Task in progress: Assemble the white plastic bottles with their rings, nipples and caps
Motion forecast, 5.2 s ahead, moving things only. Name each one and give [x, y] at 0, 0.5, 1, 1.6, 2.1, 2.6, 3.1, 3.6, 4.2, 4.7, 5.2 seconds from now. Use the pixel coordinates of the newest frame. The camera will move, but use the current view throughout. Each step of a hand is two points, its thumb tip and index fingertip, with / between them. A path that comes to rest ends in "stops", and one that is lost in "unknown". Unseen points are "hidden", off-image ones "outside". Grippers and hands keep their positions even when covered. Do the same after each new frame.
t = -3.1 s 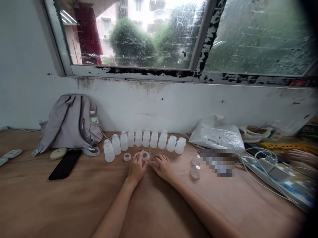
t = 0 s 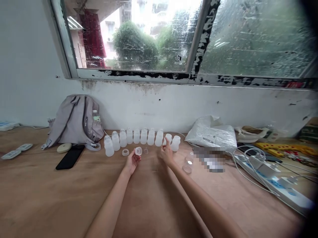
white plastic bottle: [167, 140] [165, 146] [157, 153] [151, 159] [150, 160] [151, 160] [153, 162] [145, 170] [147, 165] [139, 160] [147, 165]
white screw ring: [138, 151] [136, 151] [140, 154] [143, 155] [142, 156] [143, 156] [145, 155] [139, 163] [141, 155] [137, 150] [154, 161]
clear silicone nipple: [138, 152] [136, 151] [140, 155] [139, 154] [139, 155] [139, 154] [141, 152] [140, 152] [138, 151] [136, 145] [158, 159]
clear plastic cap: [187, 167] [187, 167] [187, 167] [187, 167] [187, 167] [187, 167] [187, 167] [187, 167] [187, 167] [180, 164] [173, 160]
left hand: [136, 149]/[138, 151] [133, 149]/[136, 150] [137, 151]/[139, 152] [141, 153]/[141, 153] [140, 153]/[137, 148] [141, 155]/[137, 150] [143, 154]/[140, 150] [141, 157]/[136, 155] [142, 154]/[143, 152] [144, 157]/[140, 151] [149, 167]/[146, 159]
right hand: [162, 147]/[164, 139] [166, 143]/[166, 143] [154, 157]/[159, 148] [151, 162]/[151, 155] [150, 164]/[150, 155] [150, 164]/[151, 157] [152, 160]/[151, 161] [145, 165]/[145, 167] [151, 159]/[145, 162] [175, 161]/[176, 155] [177, 157]/[177, 156]

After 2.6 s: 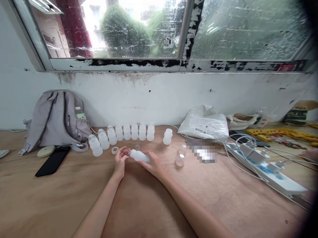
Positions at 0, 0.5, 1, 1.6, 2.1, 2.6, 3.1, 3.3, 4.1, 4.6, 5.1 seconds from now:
white plastic bottle: [142, 157] [143, 159] [135, 168] [136, 163] [128, 158] [136, 163] [138, 167] [139, 168] [138, 167] [136, 166] [135, 164]
white screw ring: [132, 153] [134, 152] [128, 162] [130, 154] [125, 148] [144, 159] [148, 164] [149, 165] [148, 165] [145, 164] [144, 160]
clear silicone nipple: [128, 152] [130, 150] [129, 149] [127, 148] [125, 143] [148, 156] [153, 163] [153, 164] [153, 164] [150, 163] [149, 158]
clear plastic cap: [179, 162] [179, 162] [179, 162] [179, 162] [172, 159] [164, 155] [155, 162] [154, 163] [153, 164] [150, 163] [149, 158]
left hand: [130, 153]/[127, 147] [131, 152]/[129, 148] [130, 155]/[125, 153] [130, 152]/[132, 150] [133, 155]/[129, 149] [139, 165]/[136, 156] [142, 170]/[141, 162] [143, 170]/[141, 163] [143, 171]/[141, 164] [141, 169]/[138, 165] [140, 166]/[137, 160]
right hand: [140, 161]/[142, 153] [142, 157]/[141, 158] [134, 163]/[135, 165] [140, 156]/[135, 160] [167, 155]/[168, 150] [168, 152]/[168, 150] [155, 159]/[155, 157] [155, 159]/[154, 157] [154, 160]/[152, 158] [151, 160]/[150, 158] [150, 156]/[151, 151]

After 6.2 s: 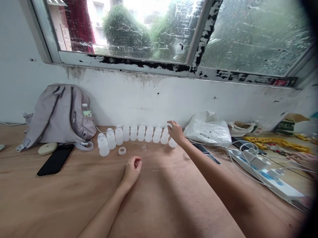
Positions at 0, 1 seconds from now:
clear silicone nipple: [144, 148] [151, 166]
left hand: [141, 162]/[142, 160] [126, 158]/[124, 153]
right hand: [168, 128]/[165, 124] [154, 168]/[150, 162]

